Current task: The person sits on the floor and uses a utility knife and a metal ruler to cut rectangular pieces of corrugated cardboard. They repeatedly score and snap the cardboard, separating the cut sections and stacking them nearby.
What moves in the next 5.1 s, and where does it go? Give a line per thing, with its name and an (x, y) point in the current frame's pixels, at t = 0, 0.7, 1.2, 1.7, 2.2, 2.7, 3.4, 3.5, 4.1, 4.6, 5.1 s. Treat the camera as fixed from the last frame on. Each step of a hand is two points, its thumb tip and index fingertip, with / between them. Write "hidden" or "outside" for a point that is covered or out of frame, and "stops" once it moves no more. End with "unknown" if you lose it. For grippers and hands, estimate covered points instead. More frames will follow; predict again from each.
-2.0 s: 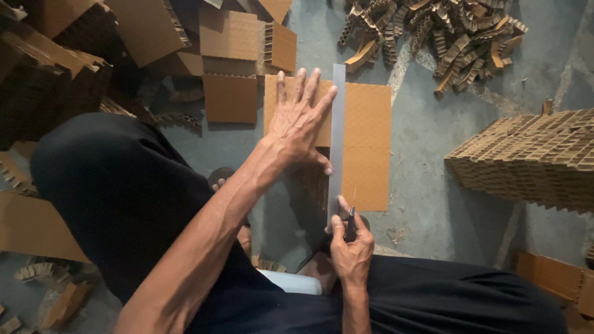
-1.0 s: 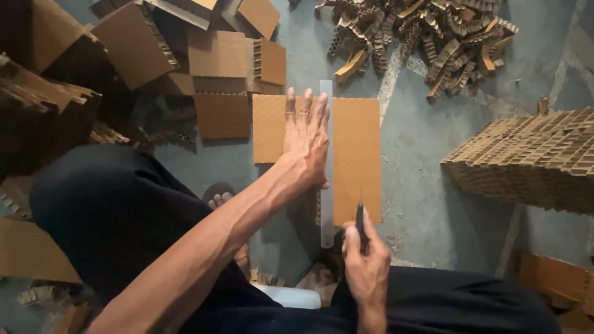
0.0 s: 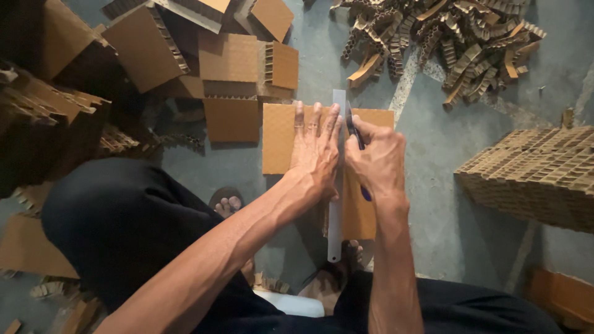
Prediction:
metal ruler: (337, 175) (337, 177) (336, 179) (338, 180) (338, 177) (338, 177) (338, 178) (337, 178) (336, 181) (336, 181) (374, 178)
black utility knife: (356, 143) (355, 239) (351, 296) (367, 184) (357, 150) (358, 145) (356, 259) (356, 261) (354, 277) (367, 267) (384, 263)
right hand: (354, 137)/(354, 117) (354, 243)/(355, 219) (349, 303)/(348, 275) (366, 187)/(377, 162) (355, 146)/(363, 123) (357, 139)/(355, 118) (351, 258)/(354, 234) (352, 263)/(354, 239) (351, 284)/(355, 259) (345, 265)/(361, 263) (364, 246)/(368, 253)

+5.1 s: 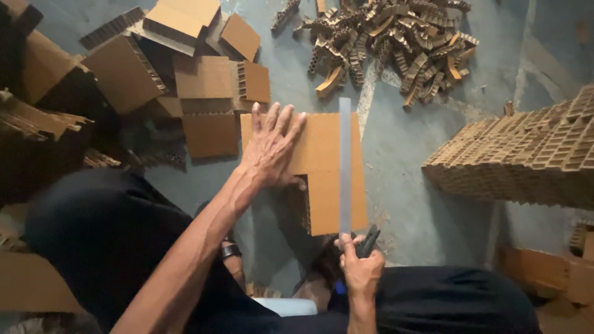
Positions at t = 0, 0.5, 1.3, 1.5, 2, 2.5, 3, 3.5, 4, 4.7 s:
black utility knife: (365, 249) (350, 191) (322, 141) (323, 143) (328, 182) (328, 191) (334, 213) (330, 209) (332, 238) (332, 266)
left hand: (300, 192)/(301, 114) (292, 183)/(304, 123) stops
right hand: (345, 235)/(349, 241) (347, 196)/(355, 178) (319, 140)/(322, 122) (322, 138)/(321, 121) (325, 179)/(324, 163) (322, 190)/(324, 171) (332, 212)/(338, 192) (326, 211)/(331, 192) (329, 238)/(331, 219) (326, 264)/(330, 243)

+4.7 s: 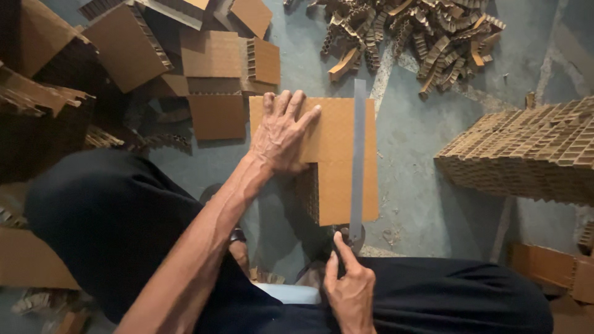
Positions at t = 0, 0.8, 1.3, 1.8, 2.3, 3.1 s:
metal ruler: (357, 160) (357, 160) (357, 165) (359, 162) (354, 159) (339, 161)
black utility knife: (340, 257) (350, 268) (368, 246) (353, 249) (355, 245) (353, 242)
L-shaped cardboard piece: (326, 149) (328, 149) (328, 153) (330, 172) (313, 166) (316, 169)
left hand: (301, 169)/(316, 108) (302, 169)/(317, 108) (300, 171)/(314, 107) (316, 218)/(280, 156) (285, 188)/(255, 156) (332, 195)/(318, 124)
right hand: (334, 254)/(339, 234) (345, 269)/(352, 253) (357, 227)/(359, 224) (345, 226)/(343, 225) (341, 227)/(339, 224) (336, 229)/(341, 215)

